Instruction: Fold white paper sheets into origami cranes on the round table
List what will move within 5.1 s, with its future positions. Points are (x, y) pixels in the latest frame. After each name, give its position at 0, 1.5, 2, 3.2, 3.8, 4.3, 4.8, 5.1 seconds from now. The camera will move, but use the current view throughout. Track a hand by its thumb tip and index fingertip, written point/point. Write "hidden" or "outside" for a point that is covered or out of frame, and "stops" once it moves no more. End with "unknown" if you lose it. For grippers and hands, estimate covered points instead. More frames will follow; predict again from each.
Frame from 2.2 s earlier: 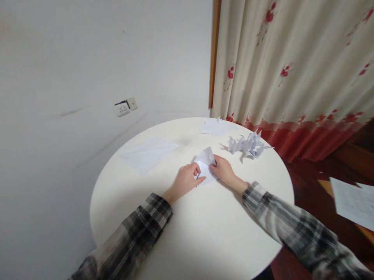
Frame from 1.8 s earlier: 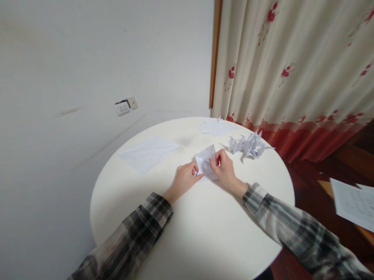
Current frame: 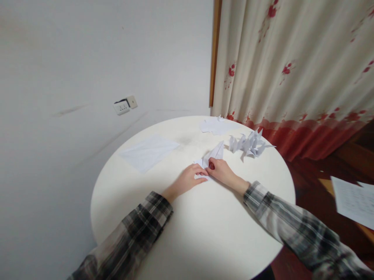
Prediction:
partly folded white origami paper: (209, 159) (209, 163) (209, 165) (206, 178) (206, 179) (205, 181) (205, 184) (205, 185)
left hand: (207, 180)/(208, 177) (207, 181)/(206, 170) (207, 182)/(206, 169) (200, 172)/(198, 173) (200, 173)/(198, 174) (202, 169)/(199, 176) (201, 167)/(201, 172) (201, 168)/(204, 168)
right hand: (208, 169)/(208, 168) (216, 162)/(217, 158) (212, 161)/(217, 153) (205, 173)/(203, 160) (205, 173)/(202, 163) (204, 174)/(203, 167) (202, 177)/(200, 170) (202, 175)/(198, 169)

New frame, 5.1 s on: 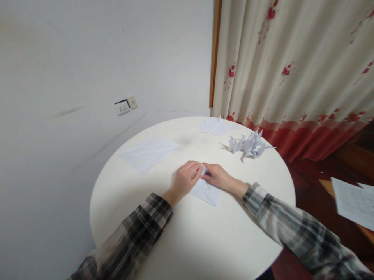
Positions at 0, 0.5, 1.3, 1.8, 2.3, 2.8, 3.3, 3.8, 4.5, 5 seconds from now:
partly folded white origami paper: (205, 187) (206, 188) (206, 177) (210, 173) (204, 167) (202, 166) (202, 166) (202, 165) (201, 166) (196, 159)
left hand: (200, 169)/(203, 169) (202, 172)/(206, 173) (201, 172)/(202, 171) (206, 178)/(209, 169) (201, 173)/(203, 165) (200, 172)/(202, 164) (199, 172)/(203, 165) (203, 176)/(203, 165) (194, 172)/(201, 165) (192, 160)/(196, 157)
right hand: (202, 177)/(198, 170) (203, 176)/(196, 169) (208, 168)/(208, 160) (211, 164)/(212, 155) (210, 165)/(207, 155) (209, 168)/(204, 165) (209, 165)/(206, 165) (209, 164)/(207, 164) (211, 162)/(208, 162) (210, 161)/(208, 162)

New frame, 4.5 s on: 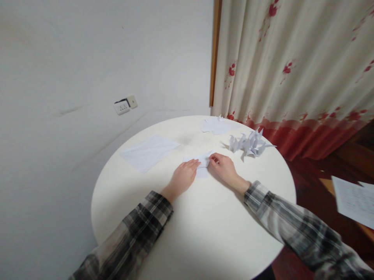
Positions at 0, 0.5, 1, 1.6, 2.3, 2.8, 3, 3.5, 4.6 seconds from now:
partly folded white origami paper: (202, 164) (196, 158) (199, 164) (200, 164) (202, 169) (203, 170) stops
left hand: (194, 170)/(201, 164) (193, 158)/(196, 156) (197, 160)/(202, 159) (182, 153)/(202, 152) (196, 164)/(195, 163) (195, 170)/(202, 160) (196, 171)/(207, 167) (207, 192)/(208, 167) (203, 171)/(206, 166)

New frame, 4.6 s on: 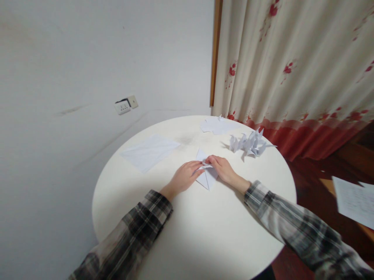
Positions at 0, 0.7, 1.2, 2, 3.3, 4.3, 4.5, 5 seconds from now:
partly folded white origami paper: (205, 171) (199, 169) (201, 166) (201, 166) (199, 164) stops
left hand: (203, 170)/(206, 166) (193, 160)/(194, 156) (202, 173)/(209, 171) (202, 175)/(208, 170) (196, 168)/(197, 156) (196, 169)/(200, 157) (197, 169)/(200, 157) (198, 170)/(203, 167)
right hand: (210, 157)/(206, 164) (209, 164)/(207, 166) (209, 163)/(208, 165) (208, 164)/(208, 164) (214, 163)/(208, 163) (210, 166)/(203, 167) (210, 166)/(203, 166) (206, 166)/(203, 166)

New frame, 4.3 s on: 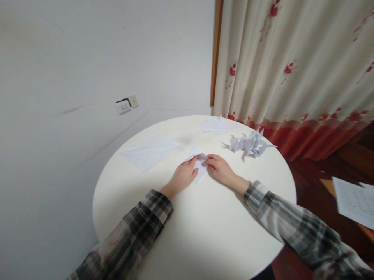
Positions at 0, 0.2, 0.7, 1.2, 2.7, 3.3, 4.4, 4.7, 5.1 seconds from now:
left hand: (197, 169)/(200, 157) (197, 169)/(200, 157) (198, 170)/(203, 167) (202, 170)/(205, 169) (202, 171)/(204, 168) (201, 171)/(204, 167) (198, 167)/(200, 167) (200, 168)/(201, 167) (203, 164)/(201, 166)
right hand: (210, 166)/(203, 167) (210, 166)/(203, 166) (206, 166)/(203, 166) (206, 167)/(203, 167) (206, 168)/(203, 167) (207, 170)/(201, 167) (200, 173)/(204, 159) stops

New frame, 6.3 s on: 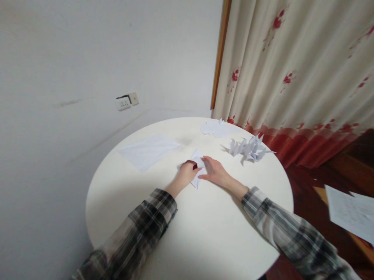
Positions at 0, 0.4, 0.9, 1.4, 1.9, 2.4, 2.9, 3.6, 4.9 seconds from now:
left hand: (200, 168)/(201, 166) (200, 168)/(203, 164) (199, 168)/(199, 165) (200, 168)/(201, 165) (201, 169)/(201, 168) (199, 168)/(202, 167) (199, 168)/(200, 170) (202, 170)/(208, 171) (202, 169)/(207, 170)
right hand: (199, 178)/(202, 158) (199, 177)/(202, 157) (199, 178)/(202, 157) (200, 179)/(201, 157) (203, 172)/(202, 157) (203, 171)/(203, 160) (203, 171)/(203, 159) (203, 170)/(203, 159) (206, 169)/(204, 159)

